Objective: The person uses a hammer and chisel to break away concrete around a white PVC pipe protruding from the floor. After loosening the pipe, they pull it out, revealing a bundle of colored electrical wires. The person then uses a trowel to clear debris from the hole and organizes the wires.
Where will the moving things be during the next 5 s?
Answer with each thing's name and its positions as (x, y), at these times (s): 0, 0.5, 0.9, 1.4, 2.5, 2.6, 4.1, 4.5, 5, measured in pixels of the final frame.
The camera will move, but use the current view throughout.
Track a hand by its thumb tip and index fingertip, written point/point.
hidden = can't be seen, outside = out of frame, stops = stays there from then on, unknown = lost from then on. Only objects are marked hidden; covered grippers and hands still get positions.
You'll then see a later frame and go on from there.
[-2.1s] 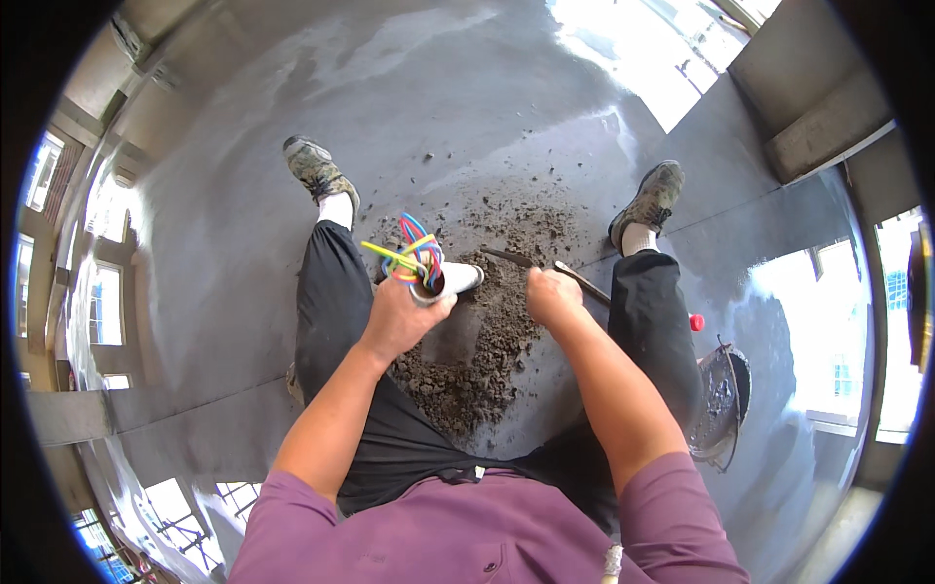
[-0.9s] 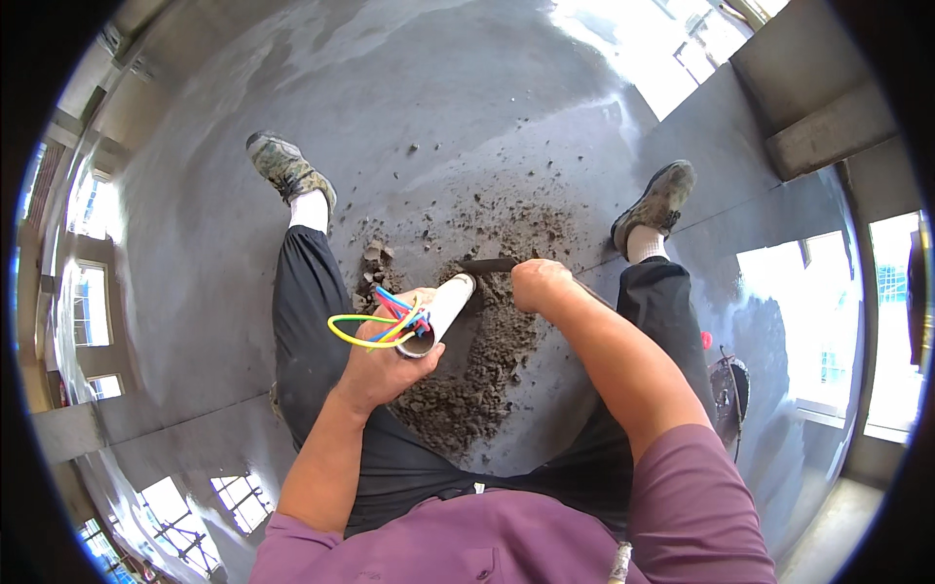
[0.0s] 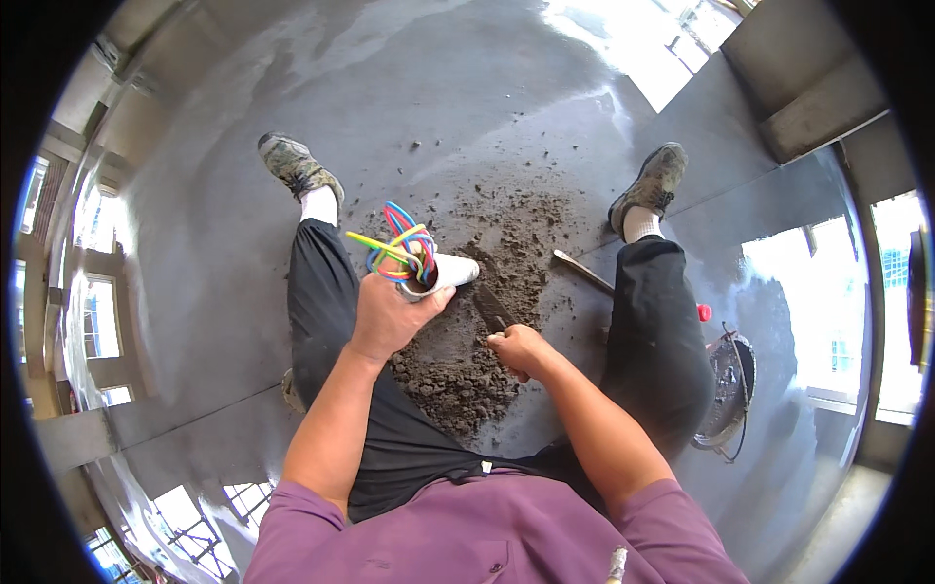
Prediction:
white PVC pipe: (447, 272) (446, 277) (441, 279) (440, 264) (437, 250) (448, 262) (457, 258) (469, 265) (468, 261)
bundle of colored electrical wires: (402, 247) (412, 235) (421, 235) (399, 216) (411, 222) (418, 229) (481, 213) (502, 230) (502, 235)
wooden-handled trowel: (497, 318) (509, 349) stops
left hand: (449, 290)/(432, 256) (447, 260)/(428, 221) (449, 247)/(441, 217) (435, 206)/(426, 216) (432, 228)/(417, 216) (436, 231)/(419, 220) (489, 262)/(469, 246) (501, 272)/(480, 246) (483, 276)/(486, 252)
right hand: (490, 337)/(508, 363) (492, 336)/(522, 307) (423, 293)/(438, 254) (418, 280)/(434, 245) (421, 272)/(430, 235) (428, 276)/(437, 239) (471, 238)/(477, 239) (487, 245)/(478, 261) (493, 258)/(493, 252)

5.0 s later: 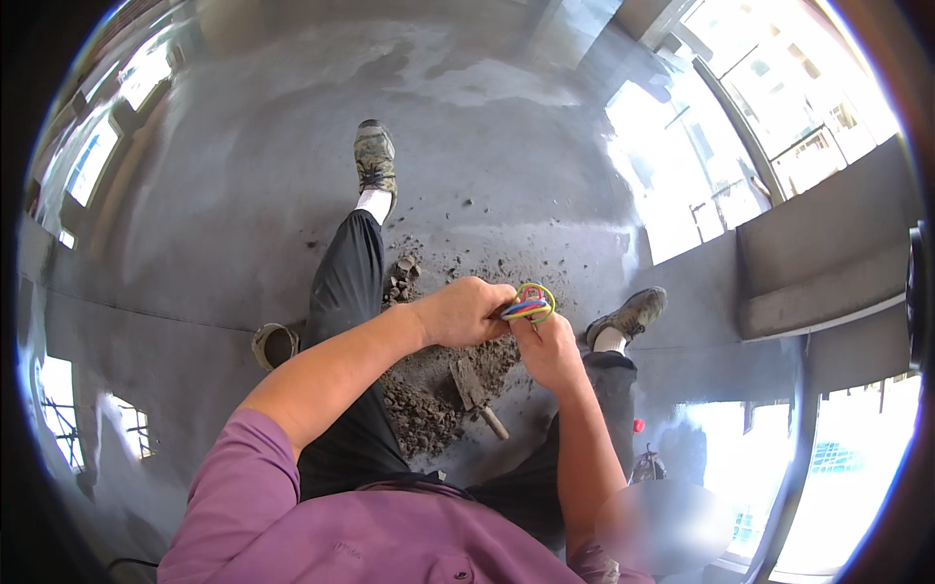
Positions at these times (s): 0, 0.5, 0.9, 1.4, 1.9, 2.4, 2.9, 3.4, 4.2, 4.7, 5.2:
white PVC pipe: (505, 310) (503, 309) (487, 314) (588, 254) (779, 275) (520, 349) (519, 386) stops
bundle of colored electrical wires: (530, 304) (519, 303) (496, 283) (496, 283) (496, 283) (429, 287) (438, 259) (496, 282) (556, 297) (570, 295) (541, 296)
left hand: (505, 326)/(512, 310) (500, 318)/(504, 300) (496, 332)/(487, 294) (626, 281)/(605, 220) (461, 288)/(450, 228) (445, 301)/(437, 256) (453, 241)/(456, 243) (519, 278)/(510, 279) (553, 299)/(538, 291) (559, 304)/(543, 296) (549, 289)/(535, 283)
right hand: (518, 317)/(518, 313) (509, 315)/(510, 308) (489, 343)/(498, 303) (499, 288)/(528, 245) (811, 223)/(800, 200) (500, 364)/(521, 363) (449, 311)/(470, 287) (509, 291)/(497, 294) (517, 310)/(519, 305) (514, 336)/(510, 344) (503, 339)/(505, 343)

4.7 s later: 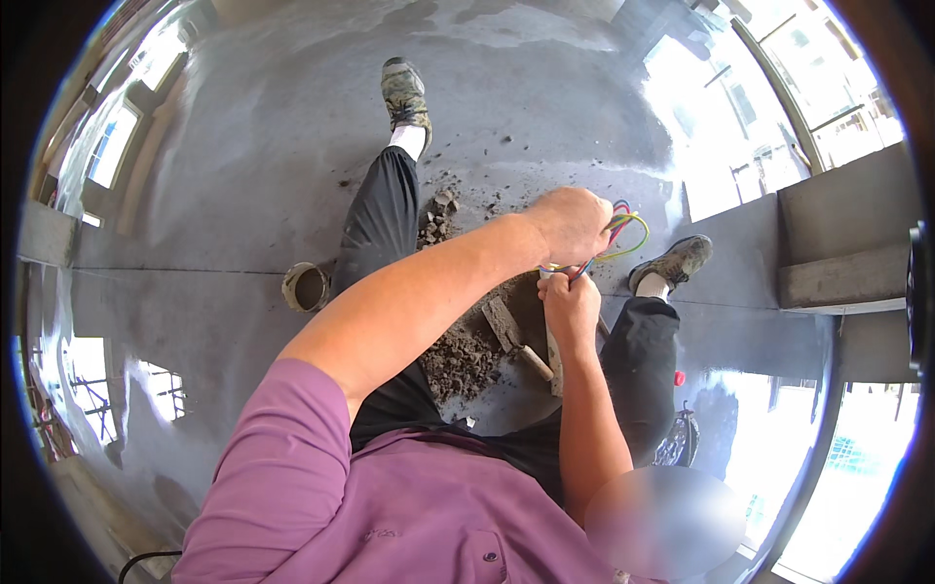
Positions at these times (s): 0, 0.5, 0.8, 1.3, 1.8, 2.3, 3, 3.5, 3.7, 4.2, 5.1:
bundle of colored electrical wires: (614, 234) (584, 233) (575, 237) (550, 222) (551, 234) (540, 223) (561, 196) (547, 196) (550, 193) (527, 193) (542, 224)
left hand: (605, 236)/(588, 228) (594, 220)/(579, 214) (585, 221)/(571, 218) (565, 216)/(562, 217) (562, 222)/(562, 223) (548, 225)/(556, 221) (570, 186)/(565, 186) (549, 182)/(525, 182) (555, 199)/(545, 204) (532, 227)/(525, 208) (438, 134)/(471, 183)
right hand: (556, 272)/(551, 281) (545, 274)/(546, 279) (533, 288)/(528, 302) (573, 241)/(579, 242) (617, 251)/(598, 252) (527, 245)/(524, 246) (575, 213)/(561, 232) (561, 210)/(545, 237) (556, 217)/(540, 237) (547, 220)/(536, 235) (551, 234)/(547, 251)

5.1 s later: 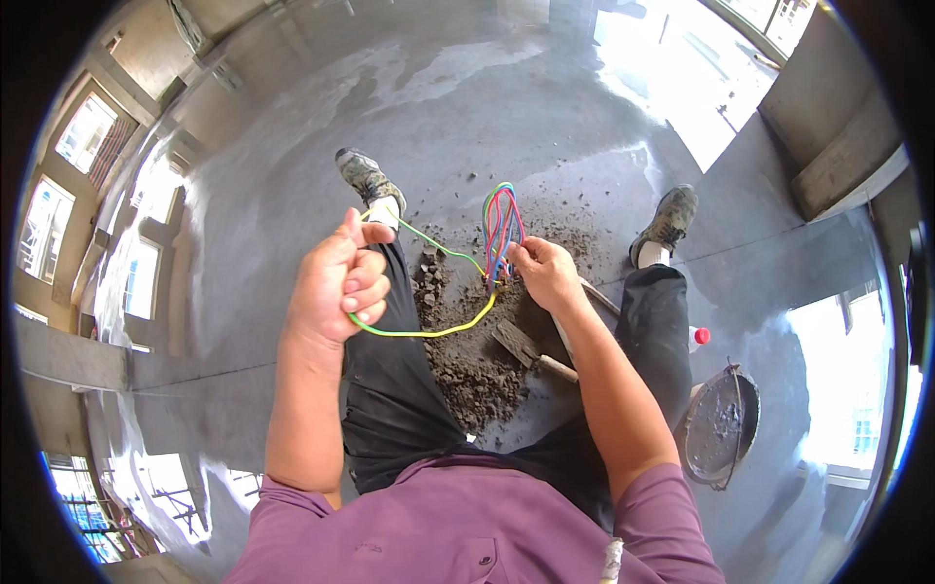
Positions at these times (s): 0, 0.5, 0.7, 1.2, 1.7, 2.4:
bundle of colored electrical wires: (497, 241) (459, 263) (452, 277) (476, 292) (469, 272) (449, 245)
left hand: (347, 210)/(385, 236) (348, 234)/(390, 255) (345, 237)/(391, 253) (325, 247)/(357, 260) (424, 294)/(446, 306) (345, 193)/(361, 197)
right hand: (510, 246)/(517, 262) (490, 274)/(482, 286) (468, 297)/(466, 299) (472, 340)/(483, 344) (471, 337)/(475, 314) (460, 287)/(481, 277)

